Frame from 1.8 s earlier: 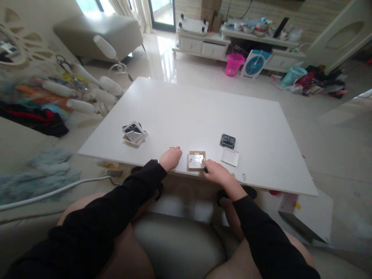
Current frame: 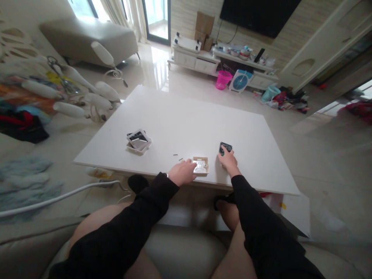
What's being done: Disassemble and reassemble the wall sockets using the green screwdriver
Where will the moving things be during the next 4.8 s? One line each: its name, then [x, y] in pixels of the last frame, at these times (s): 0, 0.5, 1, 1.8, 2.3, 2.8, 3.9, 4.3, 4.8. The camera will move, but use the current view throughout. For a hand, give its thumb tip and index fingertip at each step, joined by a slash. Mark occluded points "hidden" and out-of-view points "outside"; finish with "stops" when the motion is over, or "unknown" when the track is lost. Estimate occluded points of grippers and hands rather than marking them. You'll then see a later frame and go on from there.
green-handled screwdriver: [222, 153] [218, 149] [221, 172] [232, 171] [239, 166] [229, 153] [230, 160] [228, 161] [225, 164]
black and white socket module: [226, 148] [220, 147] [207, 147] [220, 145] [228, 144] [213, 140] [213, 142] [215, 144] [214, 147]
left hand: [194, 174]/[195, 169] [193, 174]/[194, 167] [209, 163]/[204, 137] [220, 157]/[213, 136] [214, 134]/[234, 142] [197, 132]/[221, 140] [200, 134]/[223, 142] [204, 136]/[223, 145] [204, 139]/[221, 147]
right hand: [219, 153]/[223, 147] [216, 151]/[217, 146] [213, 151]/[210, 143] [224, 149]/[221, 142] [239, 141]/[237, 140] [223, 135]/[221, 138] [231, 139]/[229, 139] [223, 141]/[224, 142] [219, 143]/[220, 145]

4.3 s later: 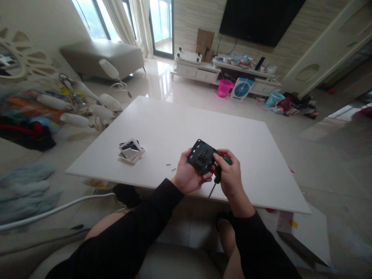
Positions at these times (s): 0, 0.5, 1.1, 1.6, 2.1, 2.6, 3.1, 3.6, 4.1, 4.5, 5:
left hand: [193, 147]/[213, 157] [194, 150]/[212, 158] [194, 151]/[213, 157] [193, 148]/[214, 156] [189, 147]/[215, 156] [195, 146]/[211, 154] [211, 161]/[197, 142] [201, 154]/[200, 144] [198, 153]/[200, 146] [197, 153]/[202, 148] [197, 158]/[201, 147]
right hand: [212, 152]/[215, 153] [211, 154]/[213, 155] [211, 154]/[213, 155] [210, 152]/[213, 154] [210, 153]/[213, 154] [216, 151]/[220, 145] [211, 151]/[213, 151] [212, 151]/[214, 151] stops

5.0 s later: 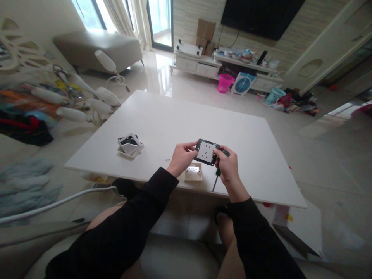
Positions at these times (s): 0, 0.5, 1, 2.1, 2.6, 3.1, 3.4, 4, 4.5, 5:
green-handled screwdriver: [219, 170] [221, 170] [218, 169] [217, 154] [215, 155] [215, 155] [215, 155] [214, 155] [214, 154] [218, 156]
black and white socket module: [207, 152] [208, 153] [206, 151] [201, 153] [201, 153] [201, 154] [201, 154] [201, 156] [201, 157] [186, 154]
left hand: [197, 153]/[201, 143] [198, 157]/[202, 144] [201, 151]/[200, 144] [198, 154]/[195, 149] [197, 155]/[193, 151] [197, 155]/[194, 151] [197, 155]/[194, 151] [204, 169]/[200, 146] [200, 169]/[201, 150] [186, 167]/[186, 149]
right hand: [214, 149]/[214, 149] [215, 149]/[216, 150] [212, 148]/[213, 149] [209, 154]/[210, 146] [208, 155]/[209, 146] [209, 155]/[208, 146] [209, 155]/[208, 146] [208, 155]/[207, 146] [208, 154]/[206, 148] [211, 155]/[209, 154]

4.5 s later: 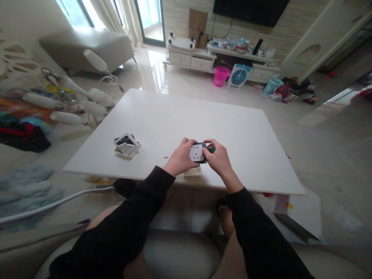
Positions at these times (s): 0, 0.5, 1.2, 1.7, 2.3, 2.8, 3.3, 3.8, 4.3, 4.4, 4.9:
green-handled screwdriver: [211, 149] [215, 150] [216, 153] [215, 155] [216, 154] [214, 155] [218, 153] [219, 153] [216, 154] stops
black and white socket module: [198, 153] [184, 151] [193, 166] [203, 159] [201, 154] [199, 156] [203, 156] [203, 157] [194, 164] stops
left hand: [197, 164]/[198, 145] [184, 164]/[183, 146] [191, 176]/[192, 163] [202, 170]/[202, 149] [202, 165]/[199, 137] [199, 167]/[199, 149] [201, 170]/[202, 143] [200, 169]/[202, 146] [192, 174]/[191, 160] [191, 174]/[189, 161] [191, 175]/[189, 163]
right hand: [205, 149]/[203, 143] [208, 150]/[206, 149] [209, 153]/[207, 153] [208, 156]/[208, 151] [207, 157]/[209, 150] [207, 158]/[207, 150] [211, 155]/[208, 150] [211, 156]/[207, 150] [209, 155]/[207, 151] [209, 155]/[207, 152] [209, 156]/[207, 155]

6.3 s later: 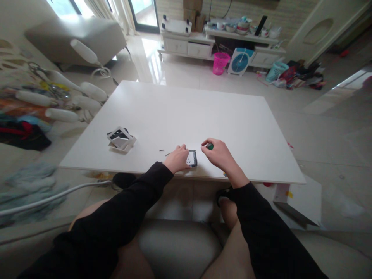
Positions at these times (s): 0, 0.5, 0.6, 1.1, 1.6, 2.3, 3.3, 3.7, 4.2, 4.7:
green-handled screwdriver: [210, 146] [209, 147] [209, 147] [210, 147] [210, 146] [222, 140] [207, 143] [215, 139] [214, 139] [211, 139]
small metal screw: [167, 154] [167, 154] [167, 154] hidden hidden [176, 148] [184, 150] [187, 155] stops
left hand: [190, 167]/[187, 158] [190, 167]/[189, 157] [190, 167]/[189, 157] [183, 158]/[184, 147] [166, 154]/[169, 155] [175, 148]/[178, 147] [182, 152]/[187, 152] [183, 155]/[186, 157] [187, 156]/[188, 157] [187, 156]/[192, 153]
right hand: [203, 148]/[201, 147] [203, 148]/[201, 148] [203, 148]/[201, 148] [204, 149]/[201, 148] [205, 148]/[202, 149] [217, 138]/[221, 126] [202, 135]/[208, 126] [219, 125]/[227, 124] [219, 124]/[226, 125] [216, 127]/[222, 125]

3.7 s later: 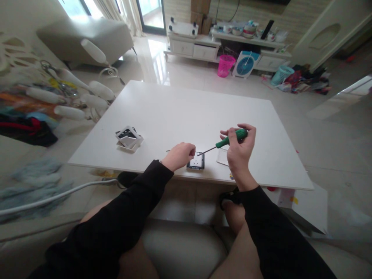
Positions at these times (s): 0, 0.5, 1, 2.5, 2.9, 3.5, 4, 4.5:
green-handled screwdriver: [225, 141] [224, 141] [221, 141] [219, 142] [218, 144] [217, 143] stops
small metal screw: [194, 156] [196, 155] [196, 156] [202, 157] [204, 159] stops
left hand: [191, 156]/[193, 158] [194, 157]/[195, 158] [194, 157]/[199, 154] [194, 163]/[198, 156] [192, 168]/[195, 159] stops
right hand: [231, 127]/[238, 126] [230, 126]/[237, 127] [228, 129]/[233, 127] [217, 135]/[226, 126] [214, 136]/[222, 128] [213, 137]/[219, 129] [212, 137]/[218, 129] [211, 138]/[216, 130]

